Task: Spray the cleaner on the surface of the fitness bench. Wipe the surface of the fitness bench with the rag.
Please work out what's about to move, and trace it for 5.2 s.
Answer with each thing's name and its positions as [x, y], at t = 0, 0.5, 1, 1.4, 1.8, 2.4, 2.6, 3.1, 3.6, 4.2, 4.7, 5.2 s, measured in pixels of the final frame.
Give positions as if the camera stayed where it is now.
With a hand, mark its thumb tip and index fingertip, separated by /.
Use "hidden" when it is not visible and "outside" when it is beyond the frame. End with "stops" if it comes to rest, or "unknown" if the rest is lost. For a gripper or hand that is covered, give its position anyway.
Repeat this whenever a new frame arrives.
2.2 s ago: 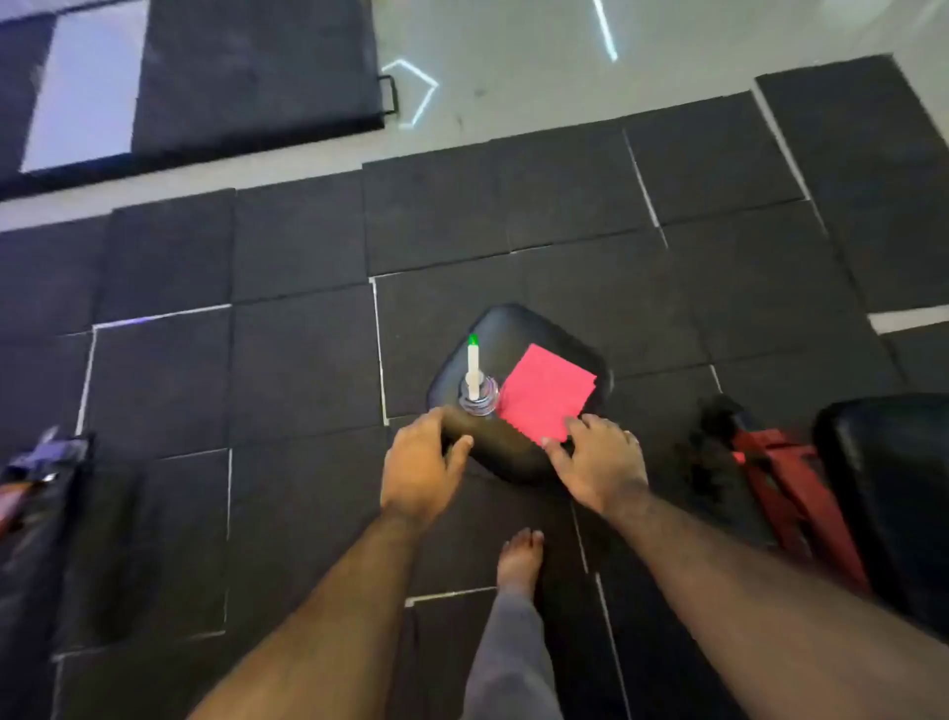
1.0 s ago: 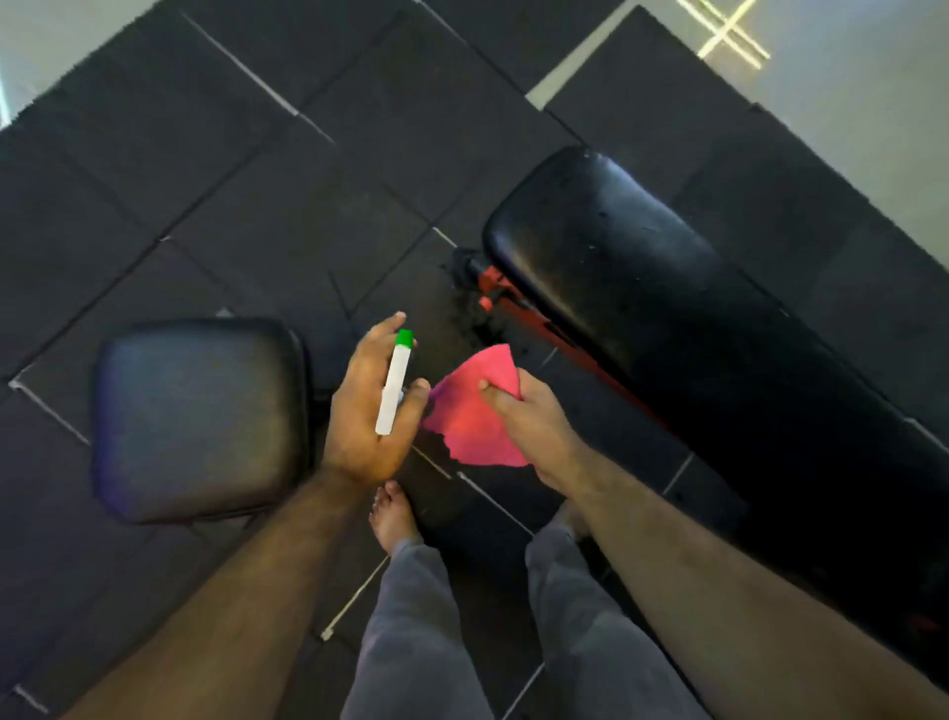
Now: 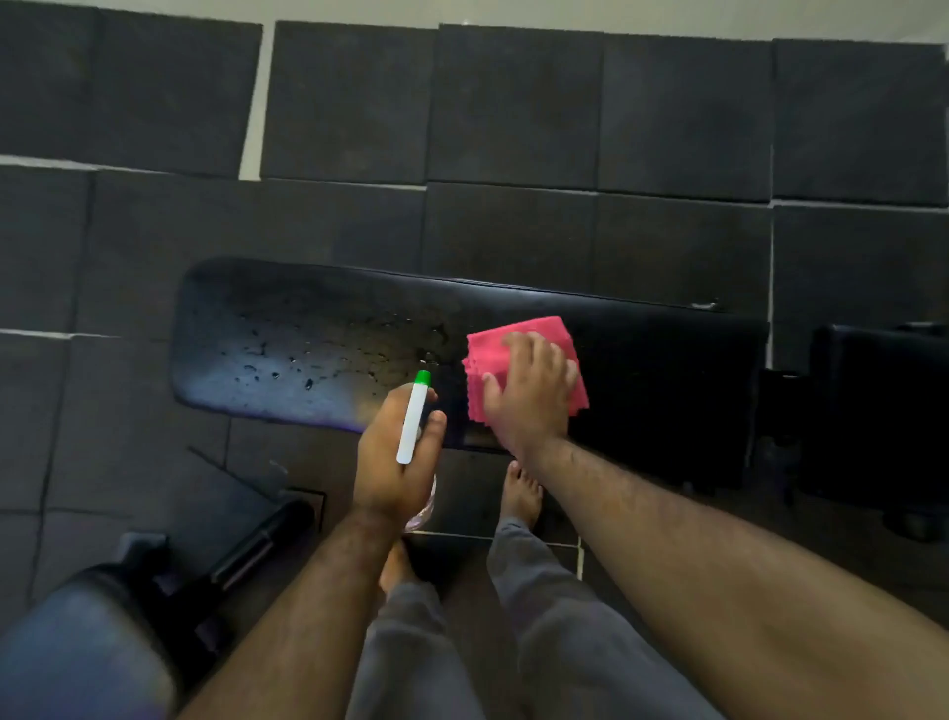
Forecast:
clear spray bottle with white and green nozzle: [415, 445] [299, 521] [224, 492] [189, 406] [255, 376] [328, 460] [371, 434] [404, 387] [532, 348] [551, 347] stops
pink cleaning rag: [522, 367] [527, 370] [527, 370] [527, 370] [527, 370] [530, 367] [525, 368] [520, 385] [608, 446] [472, 494] [272, 436] [227, 378]
left hand: [434, 412]/[433, 394] [298, 429]/[306, 452] [209, 386]/[227, 417] [191, 304]/[197, 337] [294, 296]/[280, 321] [379, 424]/[358, 438] [410, 381]/[386, 401] [464, 320]/[443, 336] [584, 310]/[573, 276] [451, 450]/[468, 409] [252, 449]/[257, 417] [190, 373]/[148, 363]
right hand: [488, 382]/[511, 346] [334, 404]/[333, 345] [309, 389]/[311, 333] [319, 396]/[322, 334] [389, 399]/[404, 346] [467, 409]/[477, 360] [497, 379]/[509, 335] [541, 364]/[543, 361] [617, 460]/[620, 452] [490, 485]/[484, 471] [334, 389]/[335, 381] [317, 368]/[318, 358]

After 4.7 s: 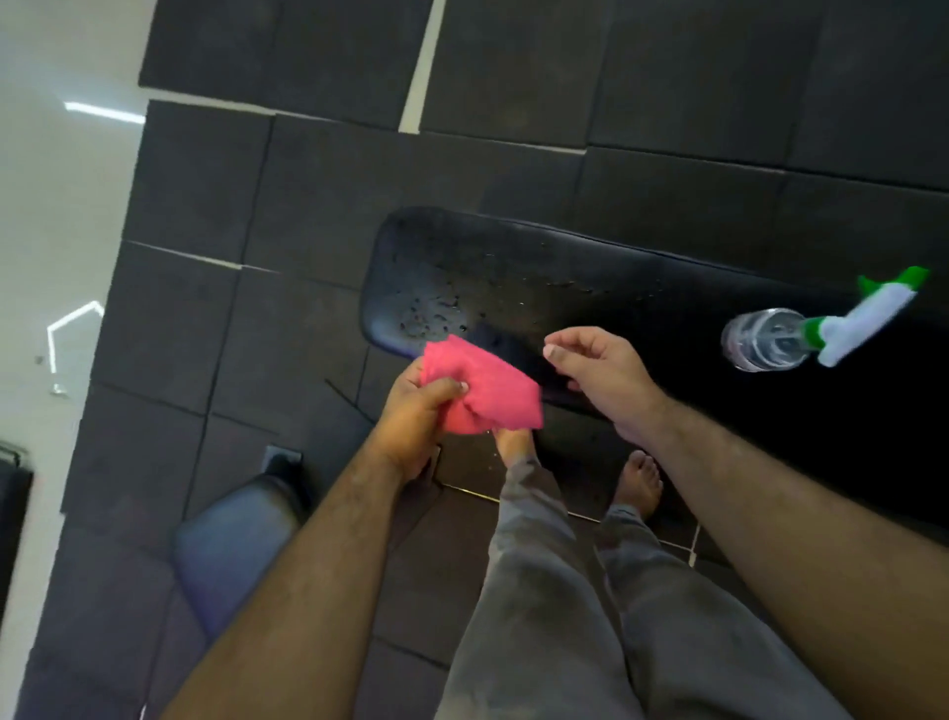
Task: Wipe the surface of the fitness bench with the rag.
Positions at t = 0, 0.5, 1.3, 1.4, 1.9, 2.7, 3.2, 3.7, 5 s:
pink cleaning rag: [480, 387] [421, 326] [431, 260] [446, 290] [427, 247] [523, 244] [456, 313] [571, 348] [591, 371]
left hand: [466, 398]/[466, 367] [389, 315]/[350, 300] [474, 249]/[438, 209] [487, 312]/[463, 252] [460, 215]/[425, 194] [575, 227]/[550, 190] [502, 310]/[469, 262] [605, 388]/[608, 316] [606, 424]/[636, 365]
right hand: [547, 352]/[547, 344] [516, 328]/[515, 318] [521, 340]/[536, 292] [521, 341]/[535, 294] [563, 338]/[602, 290] [613, 374]/[656, 335] [635, 387]/[669, 346] [649, 430]/[701, 393] [673, 451]/[747, 413]

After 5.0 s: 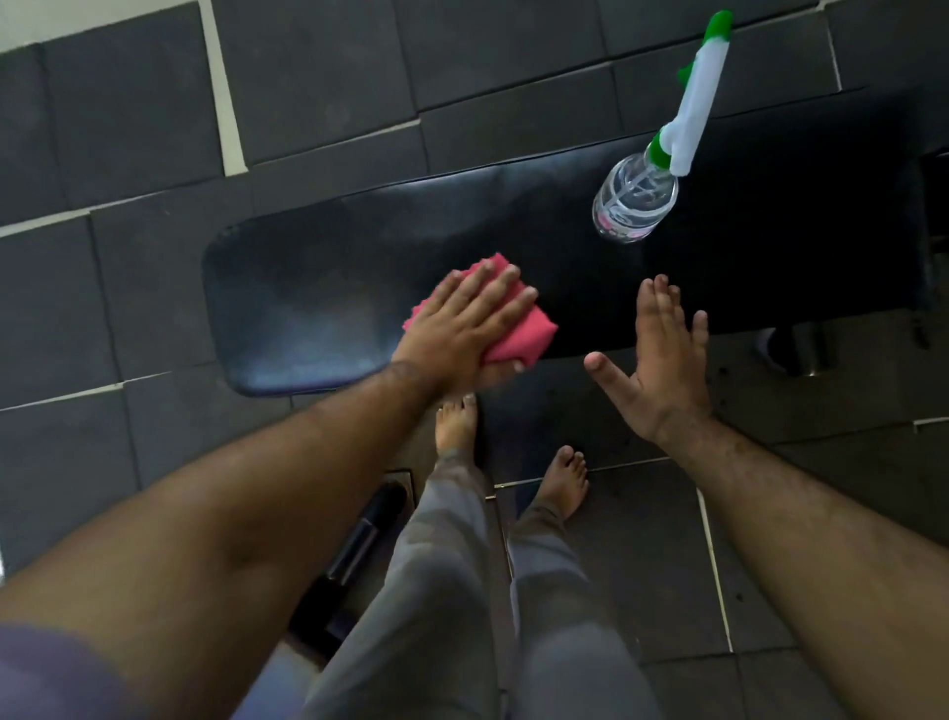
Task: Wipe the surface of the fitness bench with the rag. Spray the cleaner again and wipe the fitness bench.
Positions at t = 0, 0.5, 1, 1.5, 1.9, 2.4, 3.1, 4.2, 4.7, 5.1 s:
clear spray bottle with white and green nozzle: [647, 178] [643, 176] [730, 355] [739, 438] [819, 433] [902, 333] [788, 344] [601, 218] [341, 248] [344, 255]
pink cleaning rag: [486, 318] [493, 266] [487, 260] [487, 260] [487, 260] [487, 260] [487, 260] [487, 260] [498, 263] [577, 265]
left hand: [521, 364]/[523, 288] [604, 259]/[566, 180] [630, 267]/[605, 187] [622, 275]/[602, 186] [617, 274]/[599, 187] [616, 276]/[599, 188] [615, 277]/[595, 189] [589, 301]/[573, 237] [393, 261]/[327, 250] [458, 303]/[358, 272]
right hand: [586, 354]/[649, 284] [653, 127]/[730, 52] [735, 284]/[718, 264] [734, 345]/[743, 366] [823, 335]/[821, 348] [881, 213]/[877, 223] [722, 244]/[732, 243] [615, 126]/[611, 106] [458, 282]/[488, 222] [543, 275]/[596, 223]

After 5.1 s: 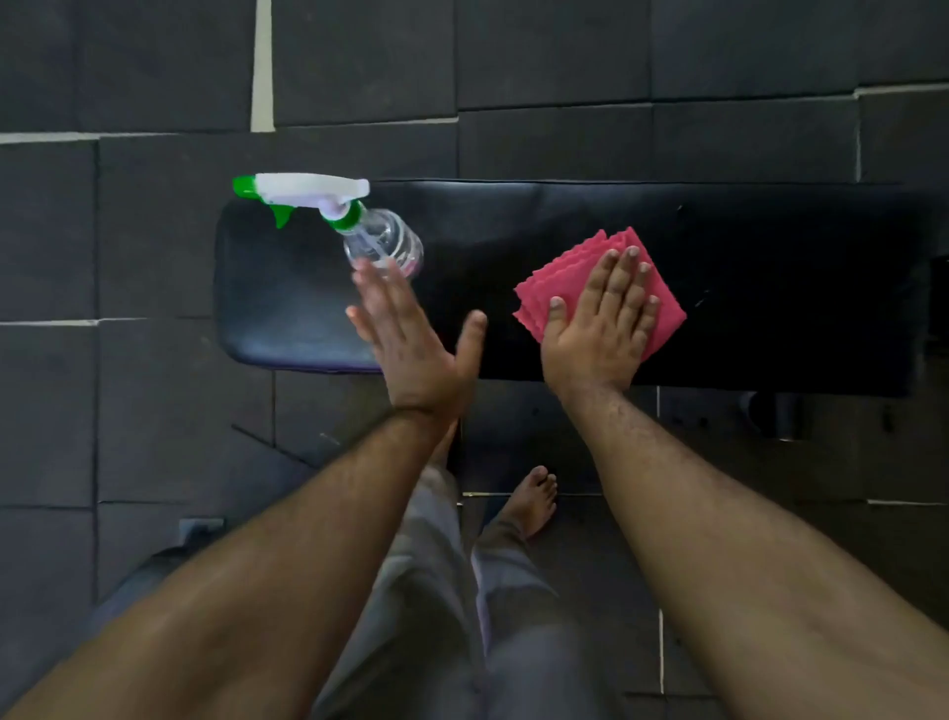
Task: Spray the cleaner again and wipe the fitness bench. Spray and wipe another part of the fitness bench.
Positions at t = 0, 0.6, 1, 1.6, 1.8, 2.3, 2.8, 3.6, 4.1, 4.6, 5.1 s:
pink cleaning rag: [599, 297] [700, 325] [861, 304] [860, 321] [885, 307] [889, 228] [781, 282] [780, 221] [760, 272] [654, 280] [655, 293]
left hand: [477, 311]/[385, 261] [597, 279]/[563, 209] [588, 280]/[560, 209] [585, 284]/[559, 211] [585, 284]/[559, 211] [587, 284]/[560, 211] [585, 286]/[558, 213] [585, 283]/[559, 213] [592, 282]/[561, 214] [587, 280]/[550, 216] [410, 223]/[274, 222]
right hand: [563, 299]/[624, 260] [667, 312]/[730, 292] [868, 285]/[922, 275] [867, 302]/[916, 312] [916, 288]/outside [910, 205]/outside [757, 273]/[805, 243] [748, 187]/[790, 165] [723, 262]/[774, 223] [601, 324]/[642, 249] [580, 333]/[612, 288]

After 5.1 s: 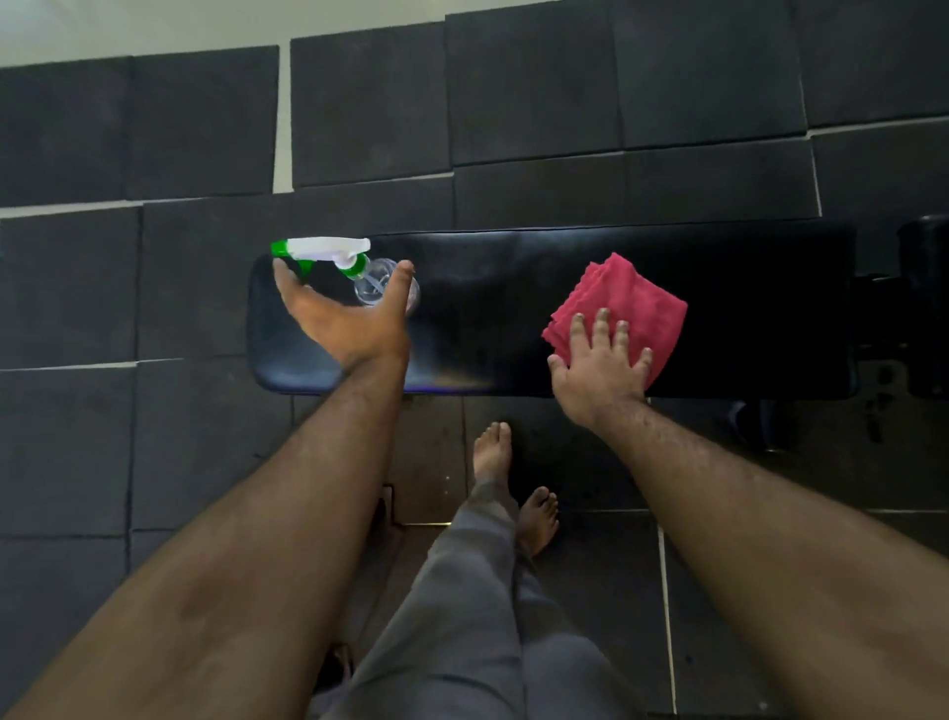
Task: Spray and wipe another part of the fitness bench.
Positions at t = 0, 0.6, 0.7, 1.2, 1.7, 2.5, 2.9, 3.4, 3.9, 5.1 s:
clear spray bottle with white and green nozzle: [377, 279] [547, 278] [599, 300] [817, 301] [844, 274] outside [868, 307] [919, 302] [778, 241] [488, 290]
pink cleaning rag: [617, 318] [653, 343] [653, 343] [653, 343] [653, 343] [653, 343] [653, 343] [653, 343] [653, 343] [642, 332]
left hand: [407, 270]/[301, 273] [593, 248]/[591, 231] [683, 264]/[663, 259] outside outside outside outside outside outside [620, 305]/[539, 367]
right hand: [554, 353]/[580, 314] [600, 367]/[608, 319] [642, 359]/[644, 320] outside outside outside outside outside [839, 326]/[855, 302] [655, 330]/[669, 303]

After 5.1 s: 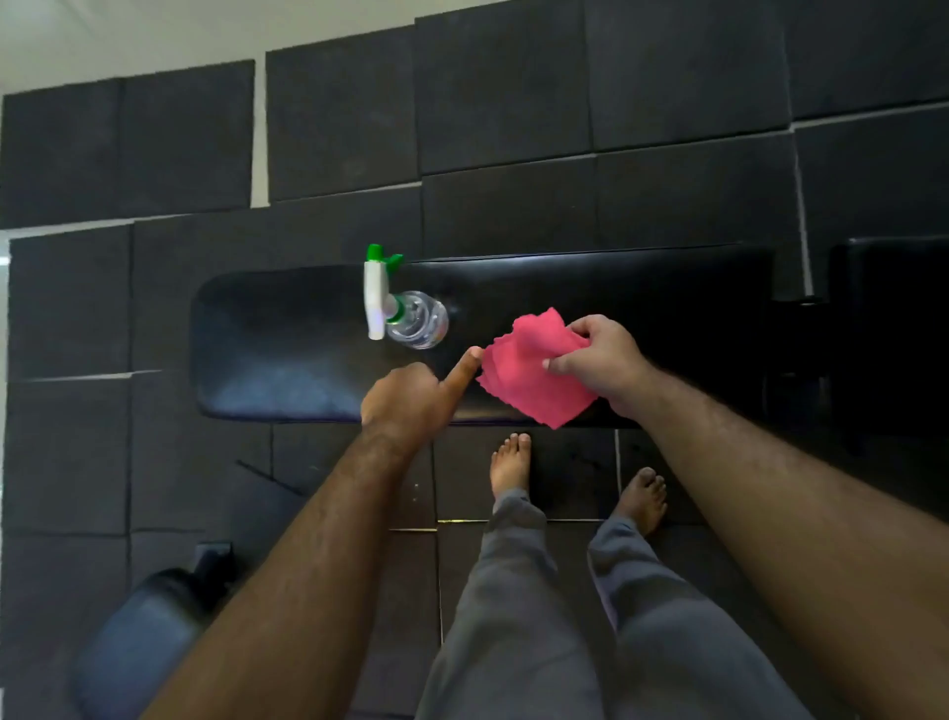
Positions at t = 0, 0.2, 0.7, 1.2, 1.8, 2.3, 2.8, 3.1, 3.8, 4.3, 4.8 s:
pink cleaning rag: [537, 368] [650, 366] outside [942, 369] outside outside [944, 373] outside outside outside outside
left hand: [480, 355]/[429, 406] [643, 347]/[561, 383] [926, 356]/[832, 350] [859, 339]/[880, 286] [846, 356]/[876, 284] [840, 364]/[871, 286] [840, 370]/[871, 286] [840, 370]/[871, 286] [842, 372]/[872, 286] [852, 370]/[861, 276] [861, 369]/[865, 276]
right hand: [543, 369]/[560, 340] [651, 353]/[663, 333] outside [880, 378]/[943, 349] outside outside [942, 376]/outside outside outside [931, 324]/outside [922, 379]/outside

